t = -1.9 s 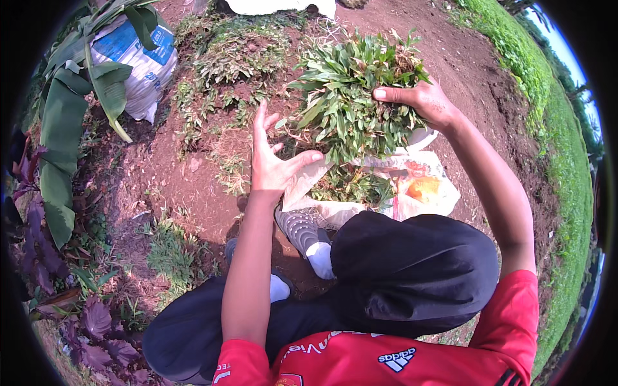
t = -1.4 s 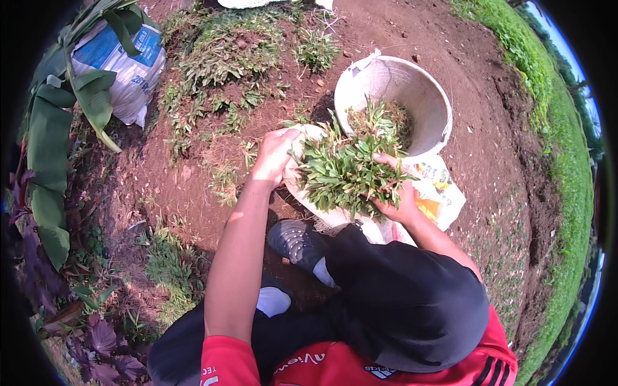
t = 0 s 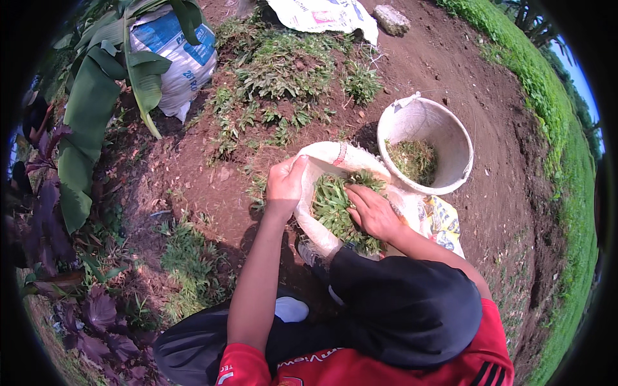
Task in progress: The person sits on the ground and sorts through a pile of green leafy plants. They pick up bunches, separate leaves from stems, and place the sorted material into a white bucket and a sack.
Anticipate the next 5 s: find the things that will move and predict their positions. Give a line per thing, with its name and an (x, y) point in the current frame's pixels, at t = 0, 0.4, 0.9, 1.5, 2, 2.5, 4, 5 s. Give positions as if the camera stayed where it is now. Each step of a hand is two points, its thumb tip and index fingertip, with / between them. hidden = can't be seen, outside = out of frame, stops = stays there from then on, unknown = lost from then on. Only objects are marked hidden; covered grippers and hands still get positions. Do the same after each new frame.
white woven sack with orange print: (359, 198) (347, 197) (354, 213) stops
leafy grass clump with roots: hidden hidden (267, 78) (284, 72) (284, 147) (273, 168) (268, 171) (224, 153)
left hand: (303, 155)/(310, 159) (317, 165)/(312, 157) (248, 119)/(246, 118) (248, 132)/(250, 134) (271, 151)/(253, 152) (258, 196)/(241, 175) (252, 168)/(244, 158) (204, 149)/(191, 141)
right hand: (354, 207)/(352, 189) (357, 199)/(356, 183) (278, 85)/(273, 67) (308, 84)/(306, 59) (293, 178)/(277, 156) (287, 137)/(271, 120) (297, 167)/(294, 159) (279, 163)/(271, 143)

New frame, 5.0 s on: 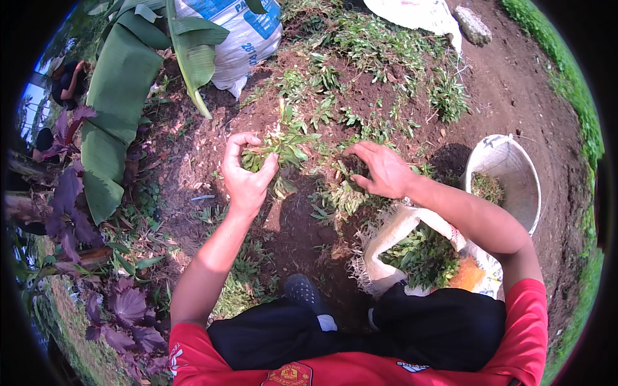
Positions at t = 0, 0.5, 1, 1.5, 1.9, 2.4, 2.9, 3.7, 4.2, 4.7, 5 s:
leafy grass clump with roots: (295, 159) (327, 162) (356, 177) (400, 145) (375, 154) (368, 155) (367, 258) (436, 246) (410, 246) (355, 262) (347, 262)
left hand: (272, 155)/(256, 143) (305, 144)/(289, 134) (238, 117)/(225, 117) (351, 154)/(340, 142) (349, 146)/(352, 128) (336, 144)/(349, 119) (338, 252)/(350, 232) (401, 245)/(409, 223) (382, 264)/(388, 230) (347, 283)/(346, 248) (325, 276)/(325, 242)
right hand: (355, 178)/(349, 153) (335, 188)/(331, 172) (371, 188)/(380, 183) (413, 139)/(405, 139) (381, 138)/(374, 134) (410, 172)/(411, 131) (391, 246)/(396, 237) (503, 188)/(499, 186) (461, 225)/(463, 207) (374, 262)/(373, 248) (382, 238)/(380, 240)

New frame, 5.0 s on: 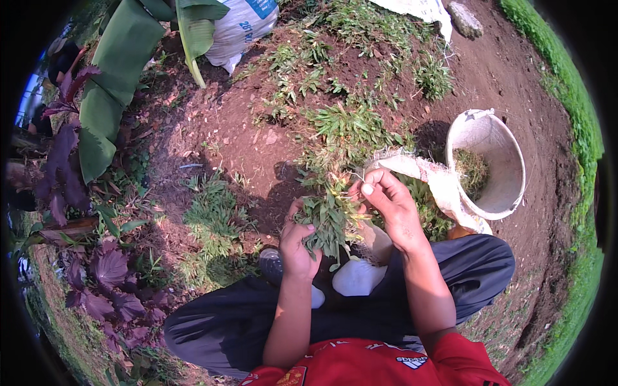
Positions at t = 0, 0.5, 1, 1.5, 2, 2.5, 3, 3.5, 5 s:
leafy grass clump with roots: (330, 212) (332, 203) (333, 202) (335, 201) (342, 202) (343, 201) (341, 200) (342, 199) (333, 198)
left hand: (308, 227)/(309, 196) (318, 221)/(315, 192) (337, 222)/(321, 192) (336, 217)/(323, 193) (343, 224)/(322, 190) (337, 222)/(329, 195) (335, 220)/(323, 193) (337, 222)/(328, 198) (327, 215)/(313, 195)
right hand: (364, 187)/(362, 190) (484, 159)/(486, 158) (382, 206)/(381, 193) (369, 194)/(370, 190) (485, 164)/(494, 158) (357, 225)/(359, 205) (364, 203)/(361, 188) (485, 162)/(486, 154) (352, 220)/(350, 188)

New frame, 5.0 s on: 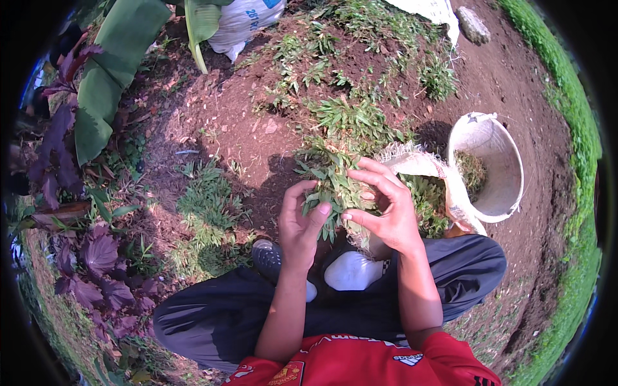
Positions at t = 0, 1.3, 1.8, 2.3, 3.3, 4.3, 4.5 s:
leafy grass clump with roots: (333, 185) (325, 180) (299, 199) (302, 202) (317, 200) (328, 178) (332, 174)
left hand: (326, 202)/(312, 182) (331, 201)/(308, 180) (275, 191)/(298, 167) (273, 190)/(299, 164) (289, 193)/(314, 169) (325, 202)/(304, 180) (324, 200)/(295, 177)
right hand: (351, 209)/(351, 176) (345, 188)/(347, 180) (327, 211)/(326, 185) (340, 196)/(342, 177) (485, 168)/(487, 165) (353, 192)/(360, 174) (356, 190)/(362, 180)

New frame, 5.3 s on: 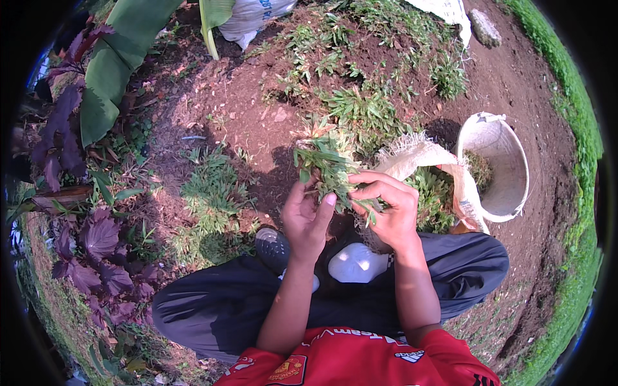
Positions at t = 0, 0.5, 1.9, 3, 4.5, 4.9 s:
leafy grass clump with roots: (328, 169) (315, 170) (327, 185) (325, 186) (335, 172) (341, 173)
left hand: (332, 198)/(319, 169) (310, 194)/(310, 168) (301, 182)/(315, 173) (343, 193)/(331, 174) (342, 195)/(332, 188) (330, 191)/(325, 189)
right hand: (352, 201)/(356, 194) (355, 196)/(361, 191) (353, 183)/(354, 173) (356, 188)/(359, 172) (358, 185)/(361, 179) (363, 185)/(367, 170)

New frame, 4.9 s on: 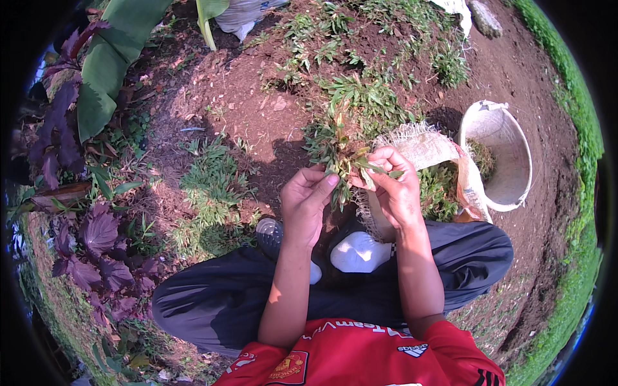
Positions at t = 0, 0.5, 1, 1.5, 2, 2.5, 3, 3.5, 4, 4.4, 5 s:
white woven sack with orange print: (433, 176) (433, 176) (433, 176) (433, 176) (412, 177) (414, 174) (422, 176) stops
leafy grass clump with roots: (343, 159) (335, 149) (340, 144) (411, 148) (437, 174) (403, 172) hidden hidden hidden hidden hidden
small green grass tuft: (360, 95) (360, 95) (360, 95) (360, 95) (360, 95) (360, 95) (360, 95) (346, 99) (334, 101) (296, 150) (307, 146)
left hand: (331, 178)/(326, 176) (328, 173)/(320, 173) (333, 175)/(324, 177) (389, 196)/(373, 172) (367, 117)/(365, 115) (382, 121)/(376, 138) (417, 174)/(412, 169) (356, 152)/(361, 144) (334, 134)/(321, 111) (295, 168)/(288, 147) (296, 160)/(287, 146)
right hand: (365, 172)/(369, 156) (357, 172)/(364, 159) (356, 176)/(356, 165) (419, 167)/(423, 151) (455, 194)/(457, 179) (418, 182)/(421, 172) (432, 161)/(442, 154) (360, 107)/(359, 83) (327, 111)/(340, 109) (311, 179)/(312, 150) (334, 161)/(333, 153)

